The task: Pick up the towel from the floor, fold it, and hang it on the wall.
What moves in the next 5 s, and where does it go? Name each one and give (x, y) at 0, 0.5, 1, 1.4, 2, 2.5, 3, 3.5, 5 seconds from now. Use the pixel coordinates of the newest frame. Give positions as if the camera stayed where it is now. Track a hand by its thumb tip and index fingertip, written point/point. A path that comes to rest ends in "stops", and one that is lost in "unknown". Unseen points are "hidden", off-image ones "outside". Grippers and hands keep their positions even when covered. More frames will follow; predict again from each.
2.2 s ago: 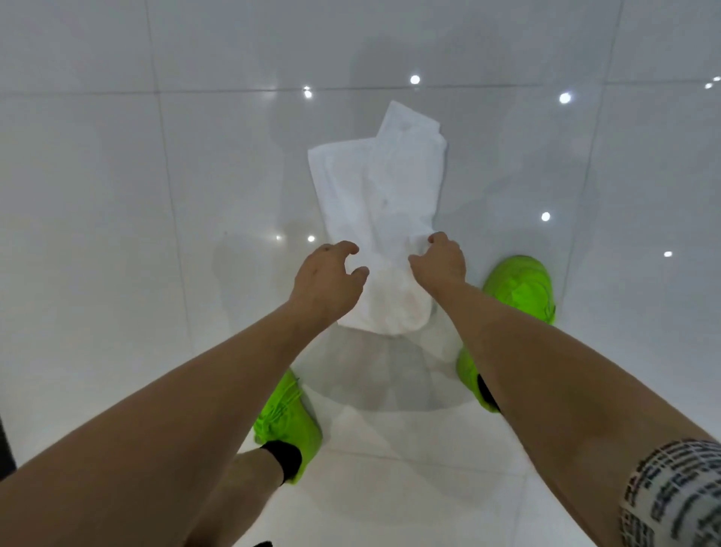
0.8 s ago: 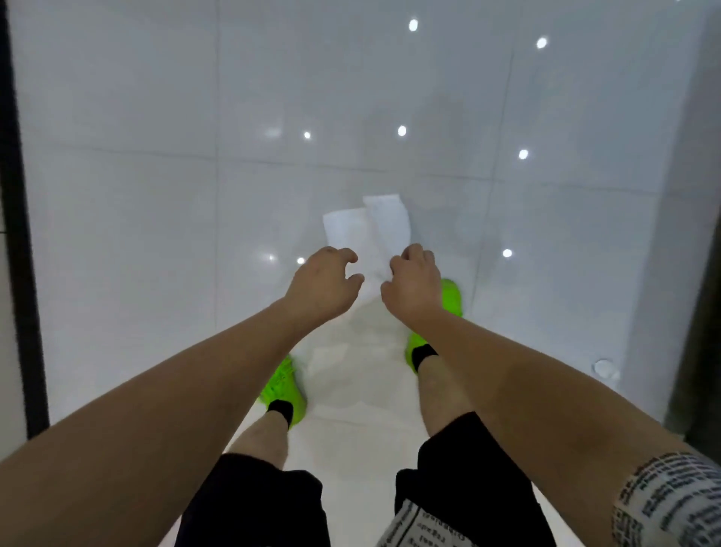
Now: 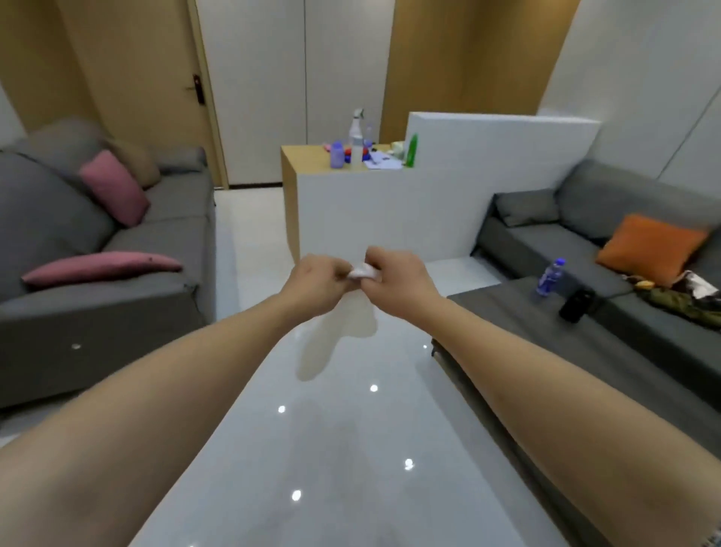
white towel: (341, 321) (420, 438) outside outside hidden hidden hidden hidden outside
left hand: (360, 277)/(347, 291) (491, 263)/(472, 274) outside outside unknown
right hand: (366, 274)/(376, 277) (515, 270)/(532, 278) outside unknown

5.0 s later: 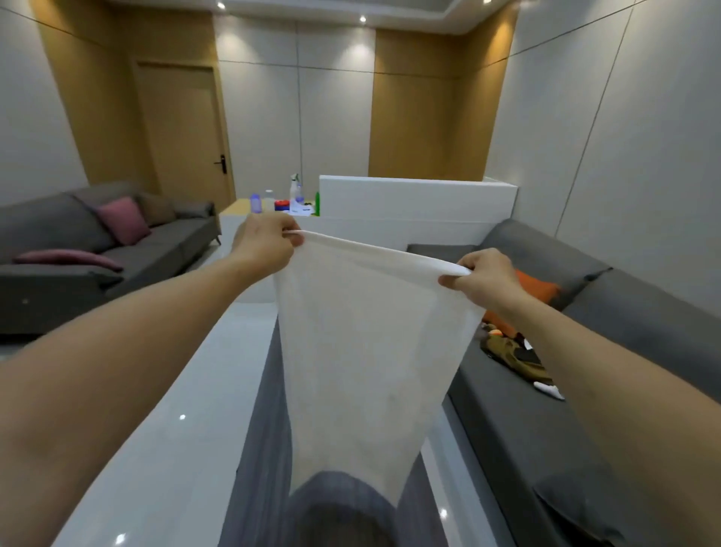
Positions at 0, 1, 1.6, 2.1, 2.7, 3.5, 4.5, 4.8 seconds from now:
white towel: (363, 355) (319, 288) (328, 296) (335, 459) (323, 474) (328, 494) (329, 502) (328, 501)
left hand: (298, 233)/(301, 235) (271, 196)/(268, 203) (260, 265)/(259, 273) (261, 491)/(256, 498) (269, 446)/(264, 454) (281, 466)/(276, 468) (288, 446)/(290, 436) (289, 438)/(286, 436)
right hand: (439, 277)/(450, 282) (358, 218)/(367, 219) (366, 282)/(371, 282) (401, 482)/(404, 484) (374, 442)/(377, 445) (372, 460)/(375, 463) (365, 439)/(361, 431) (362, 439)/(365, 435)

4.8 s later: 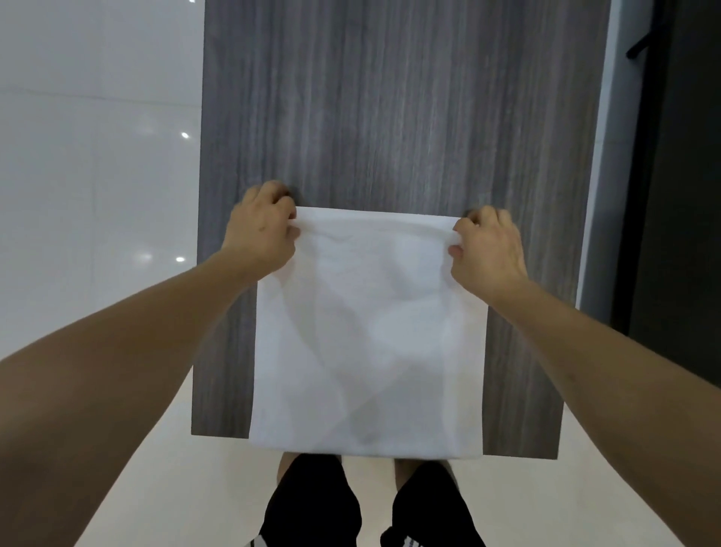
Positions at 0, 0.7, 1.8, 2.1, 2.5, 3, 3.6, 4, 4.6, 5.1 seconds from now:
white towel: (371, 333) (369, 338) (396, 45) (386, 246) (382, 292) (382, 293) (382, 293) (382, 298) (419, 229) hidden
left hand: (293, 223)/(286, 213) (288, 225)/(281, 224) (168, 126)/(160, 131) (288, 347)/(279, 347) (307, 392)/(287, 384) (369, 215)/(341, 166) (321, 162)/(300, 138) (366, 183)/(364, 182) outside/(351, 19) unknown
right hand: (458, 246)/(464, 232) (450, 250)/(455, 249) (621, 198)/(608, 180) (489, 358)/(490, 360) (482, 418)/(492, 383) (391, 215)/(404, 175) (435, 176)/(451, 148) (375, 185)/(377, 180) outside/(432, 28) unknown

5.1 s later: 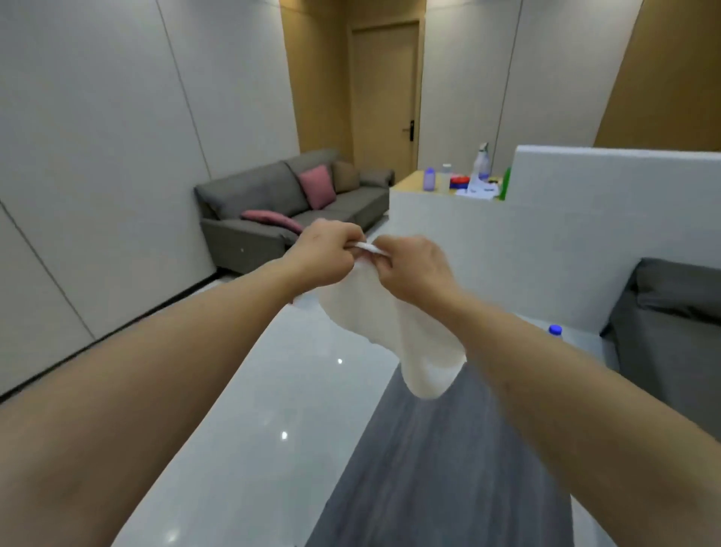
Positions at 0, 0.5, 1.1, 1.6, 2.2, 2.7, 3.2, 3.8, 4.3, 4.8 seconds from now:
white towel: (389, 318) outside hidden hidden hidden hidden hidden hidden hidden hidden
left hand: (356, 247)/(364, 255) outside unknown
right hand: (370, 251)/(379, 258) outside unknown

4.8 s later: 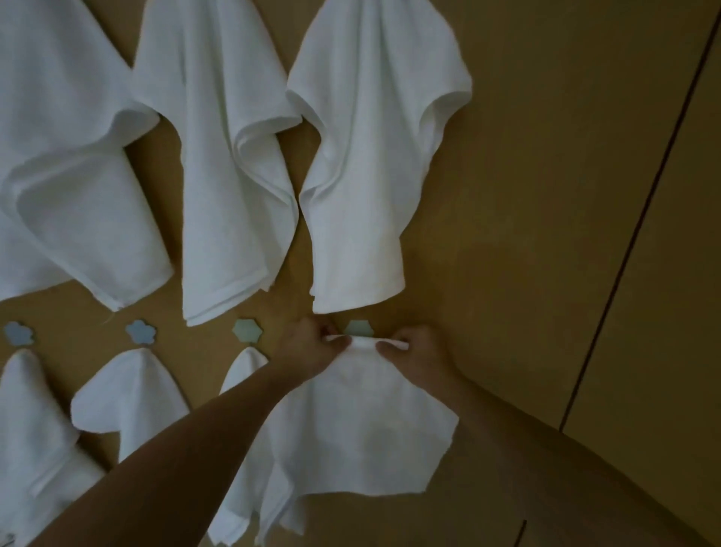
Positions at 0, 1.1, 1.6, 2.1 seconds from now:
white towel: (355, 423) (349, 470) (343, 467) (334, 464)
left hand: (347, 335)/(337, 341) (352, 376)/(354, 361) (347, 378)/(355, 371) (342, 391)/(339, 362)
right hand: (377, 342)/(393, 357) (358, 367)/(362, 356) (363, 380)/(356, 388) (357, 405)/(367, 377)

